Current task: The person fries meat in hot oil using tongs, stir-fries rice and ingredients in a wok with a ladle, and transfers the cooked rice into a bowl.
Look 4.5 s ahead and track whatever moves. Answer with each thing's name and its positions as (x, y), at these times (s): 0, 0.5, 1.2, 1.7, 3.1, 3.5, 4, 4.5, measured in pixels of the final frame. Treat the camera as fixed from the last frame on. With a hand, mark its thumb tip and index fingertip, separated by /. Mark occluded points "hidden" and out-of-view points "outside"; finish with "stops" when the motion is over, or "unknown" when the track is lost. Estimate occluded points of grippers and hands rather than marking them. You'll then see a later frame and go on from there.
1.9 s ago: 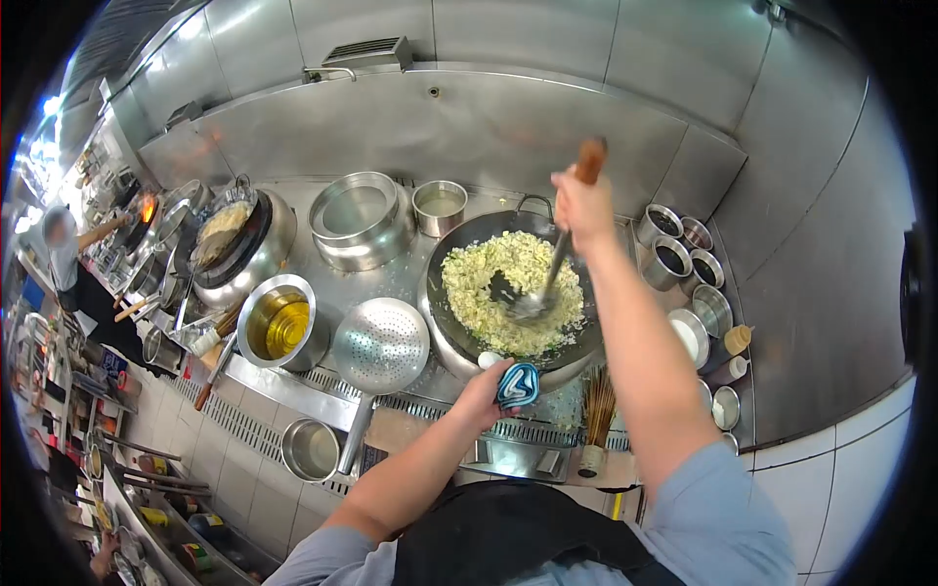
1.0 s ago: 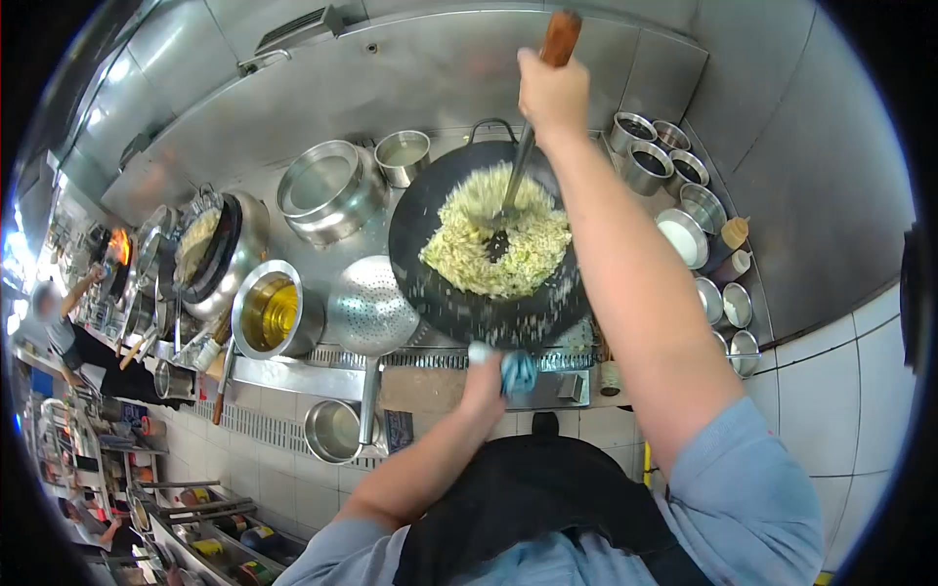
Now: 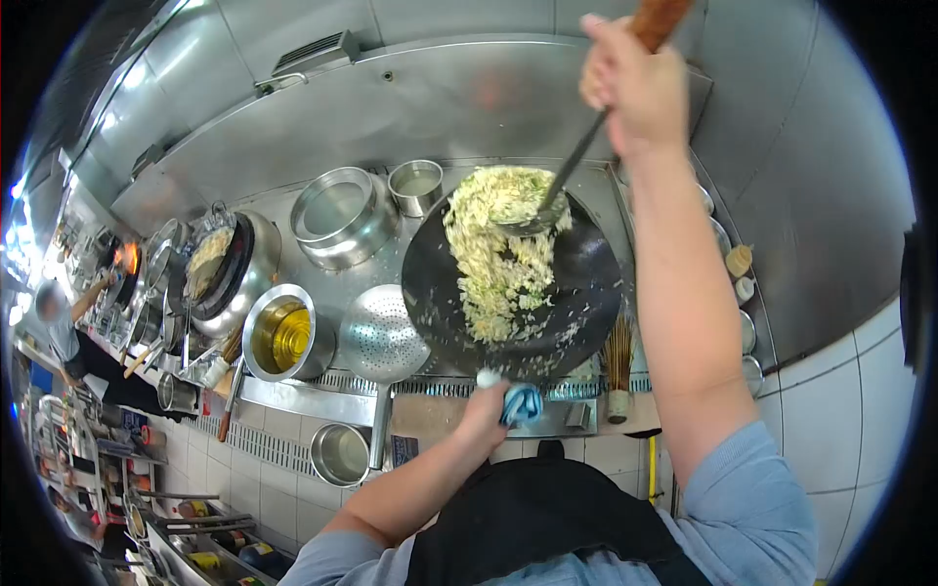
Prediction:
black wok: (511, 281) (492, 234) (492, 234) (492, 234) (505, 243) (511, 244) (507, 258) (498, 275)
metal ladle with wooden handle: (589, 136) (552, 199) (501, 202) (591, 208) (565, 187) (553, 183) (537, 197) (550, 198)
blue and white folded cloth: (519, 403) (512, 422) (501, 425) (495, 423) (520, 346) (520, 339) (529, 349) (512, 387)
egg fried rice: (503, 242) (491, 242) (493, 253) (495, 235) (502, 245) (509, 246) (508, 290) (506, 258)
left hand: (504, 378)/(514, 375) (512, 387)/(520, 402) (500, 392)/(505, 396) (493, 386)/(500, 392) (499, 313)/(525, 330) (505, 313)/(521, 320) (509, 337)/(520, 338) (493, 364)/(504, 366)
right hand: (590, 18)/(619, 54) (569, 139)/(584, 155) (501, 149)/(514, 161) (600, 135)/(622, 155) (583, 128)/(591, 141) (553, 106)/(564, 115) (537, 108)/(546, 119) (543, 129)/(558, 138)

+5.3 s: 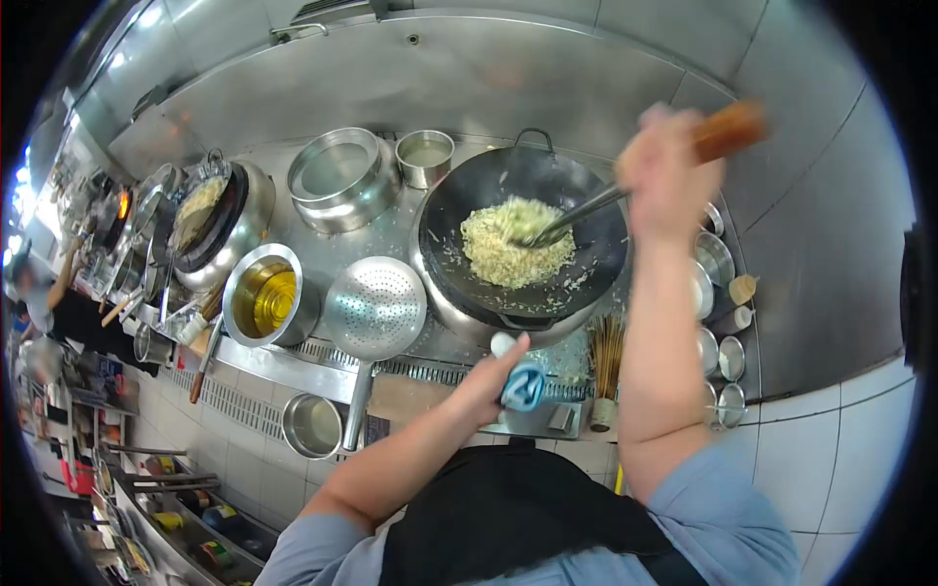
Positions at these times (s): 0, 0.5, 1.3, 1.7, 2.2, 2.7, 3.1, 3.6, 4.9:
black wok: (523, 234) (523, 234) (523, 234) (523, 234) (525, 235) (521, 235) (499, 261) (498, 274) (512, 232)
metal ladle with wooden handle: (610, 196) (562, 193) (565, 224) (615, 217) (600, 174) (596, 191) (563, 229) (555, 228) (581, 210)
blue and white folded cloth: (522, 384) (504, 423) (504, 412) (510, 373) (532, 336) (516, 333) (545, 352) (508, 374) (511, 344)
egg fried rice: (517, 245) (502, 229) (519, 240) (529, 234) (514, 241) (508, 232) (489, 296) (496, 275) (514, 239)
left hand: (524, 337)/(532, 356) (508, 386)/(508, 392) (509, 378)/(510, 381) (499, 339)/(520, 357) (523, 311)/(529, 318) (510, 302)/(519, 311) (528, 327)/(536, 331) (497, 349)/(507, 354) (506, 306)/(514, 324)
right hand: (666, 108)/(665, 149) (565, 112)/(582, 132) (569, 167)/(585, 184) (645, 167)/(654, 184) (647, 134)/(648, 148) (613, 113)/(630, 129) (585, 127)/(597, 145) (569, 155)/(583, 177) (610, 135)/(613, 159)

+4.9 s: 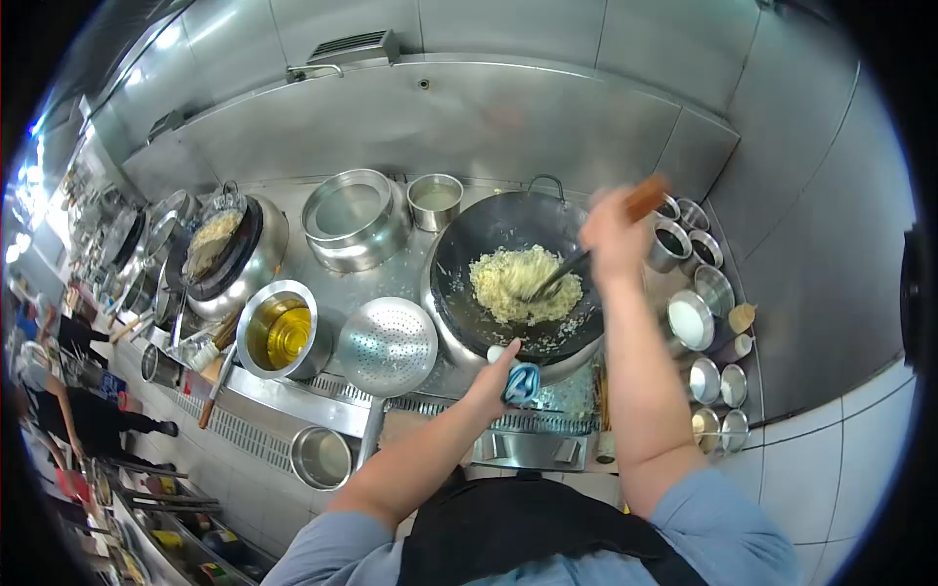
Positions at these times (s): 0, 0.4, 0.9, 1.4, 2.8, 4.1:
black wok: (520, 277) (522, 276) (522, 276) (522, 276) (530, 305) (516, 303)
metal ladle with wooden handle: (583, 256) (557, 247) (537, 249) (580, 249) (571, 251) (567, 258)
blue and white folded cloth: (519, 381) (510, 435) (499, 444) (503, 439) (542, 417) (518, 404)
egg fried rice: (523, 284) (515, 280) (516, 288) (530, 279) (526, 349) (529, 312)
left hand: (514, 346)/(522, 362) (511, 407)/(517, 415) (499, 413)/(504, 420) (508, 409)/(509, 414) (529, 396)/(536, 392) (504, 381)/(514, 384)
right hand: (609, 185)/(613, 208) (564, 181)/(578, 200) (543, 198)/(561, 213) (584, 201)/(594, 218) (579, 158)/(586, 166) (580, 160)/(587, 176)

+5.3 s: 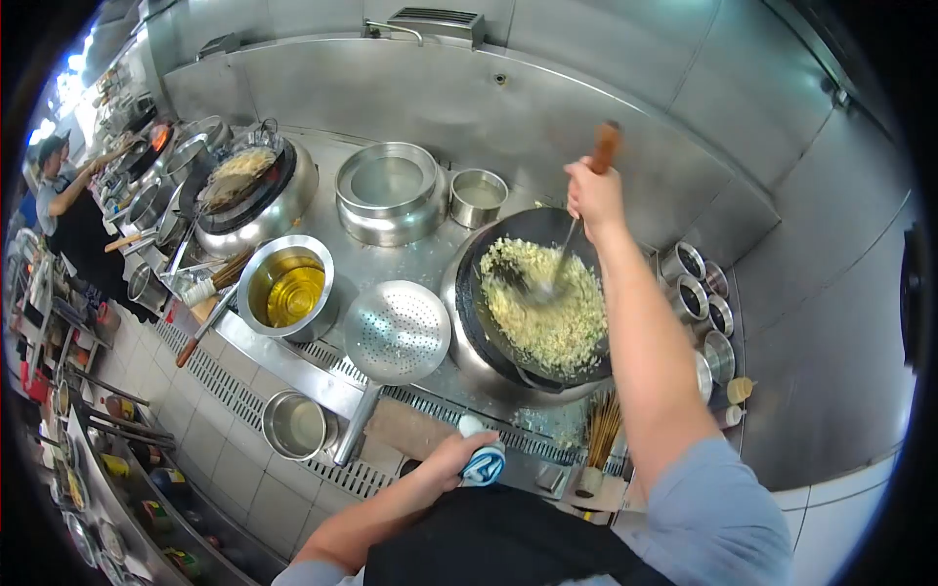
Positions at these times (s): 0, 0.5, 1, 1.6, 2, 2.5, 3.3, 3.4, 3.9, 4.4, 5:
black wok: (545, 296) (545, 296) (545, 296) (564, 302) (558, 304) (544, 325) (547, 320) (541, 323) (554, 303) (547, 345) (564, 329)
metal ladle with wooden handle: (572, 234) (587, 202) (634, 275) (648, 307) (654, 283) (632, 286) (612, 328) (601, 357) (601, 365) (623, 451) (623, 393)
blue and white folded cloth: (482, 464) (472, 469) (531, 409) (534, 392) (540, 391) (521, 442) (522, 419) (504, 438) (529, 386) (535, 456) (528, 408)
egg fried rice: (547, 306) (557, 319) (572, 333) (574, 308) (583, 311) (564, 338) (546, 334) (554, 304) (541, 305) (552, 328) (558, 358)
left hand: (491, 435)/(496, 445) (482, 436)/(485, 442) (529, 370)/(544, 395) (538, 363)/(540, 377) (540, 364)/(545, 372) (513, 419)/(518, 419) (515, 393)/(517, 394) (505, 419)/(506, 412) (530, 363)/(535, 373) (528, 412)/(538, 416) (525, 384)/(534, 390)
right hand: (580, 158)/(586, 171) (585, 138)/(588, 146) (655, 202)/(665, 216) (696, 266)/(697, 286) (682, 219)/(689, 235) (667, 219)/(672, 230) (622, 307)/(624, 322) (591, 366)/(593, 374) (616, 419)/(625, 392) (667, 471)/(662, 449) (640, 417)/(640, 399)

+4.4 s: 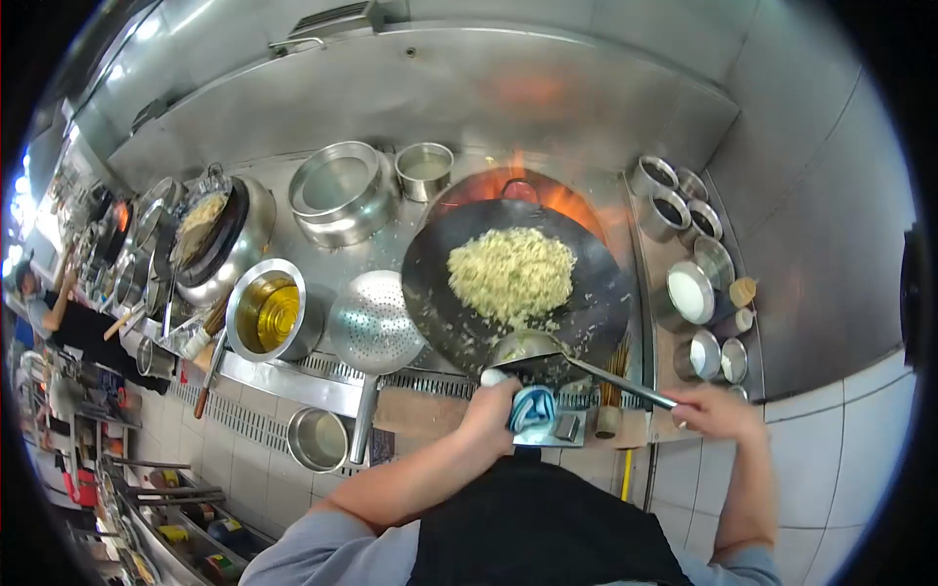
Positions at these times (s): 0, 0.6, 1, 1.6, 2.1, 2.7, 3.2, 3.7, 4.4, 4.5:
black wok: (514, 293) (528, 271) (526, 270) (521, 244) (515, 243) (515, 243) (520, 246) (518, 304) (521, 261) (522, 304)
metal ladle with wooden handle: (623, 384) (607, 322) (618, 323) (572, 311) (565, 276) (551, 273) (618, 312) (631, 372) (636, 367) (639, 385)
blue and white folded cloth: (531, 409) (512, 362) (512, 359) (510, 343) (500, 402) (493, 375) (514, 350) (541, 407) (524, 357) (538, 412)
egg fried rice: (511, 274) (526, 303) (529, 291) (513, 258) (507, 258) (503, 254) (516, 263) (529, 295) (526, 266) (532, 281)
left hand: (511, 365)/(524, 367) (501, 338)/(513, 342) (502, 333)/(513, 337) (501, 310)/(507, 322) (502, 368)/(503, 374) (478, 337)/(496, 352) (504, 321)/(517, 333) (524, 377)/(533, 378) (508, 338)/(517, 336) (523, 375)/(537, 371)
right hand: (675, 396)/(665, 373) (632, 343)/(629, 324) (641, 343)/(637, 327) (571, 349)/(573, 327) (563, 291)/(563, 294) (554, 286)/(556, 267) (648, 362)/(647, 329) (682, 402)/(665, 374) (672, 398)/(669, 366) (680, 414)/(669, 387)

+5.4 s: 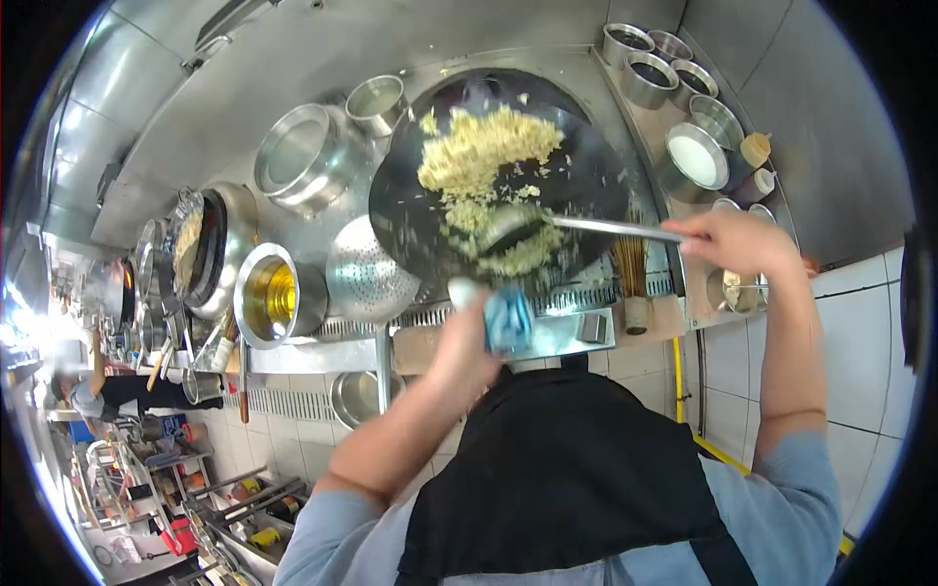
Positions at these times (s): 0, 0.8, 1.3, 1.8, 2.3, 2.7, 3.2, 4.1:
black wok: (495, 190) (487, 145) (487, 145) (487, 145) (490, 149) (493, 208) (489, 171) (495, 170)
metal ladle with wooden handle: (633, 230) (563, 187) (525, 159) (528, 173) (625, 179) (673, 262) (617, 198) (609, 210)
blue and white folded cloth: (506, 319) (501, 288) (498, 311) (491, 290) (514, 256) (538, 326) (510, 277) (505, 274)
egg fried rice: (488, 164) (467, 158) (458, 160) (471, 162) (495, 164) (483, 179) (477, 127) (491, 185)
left hand: (486, 294)/(500, 292) (486, 246)/(503, 256) (487, 268)/(498, 278) (468, 252)/(489, 263) (488, 225)/(515, 236) (510, 281)/(520, 276) (491, 252)/(501, 251) (491, 255)/(500, 255)
right hand: (686, 250)/(667, 230) (580, 214)/(568, 176) (534, 175)/(529, 169) (538, 185)/(525, 154) (672, 232)/(660, 193) (740, 275)/(711, 233) (673, 254)/(660, 212) (649, 247)/(633, 216)

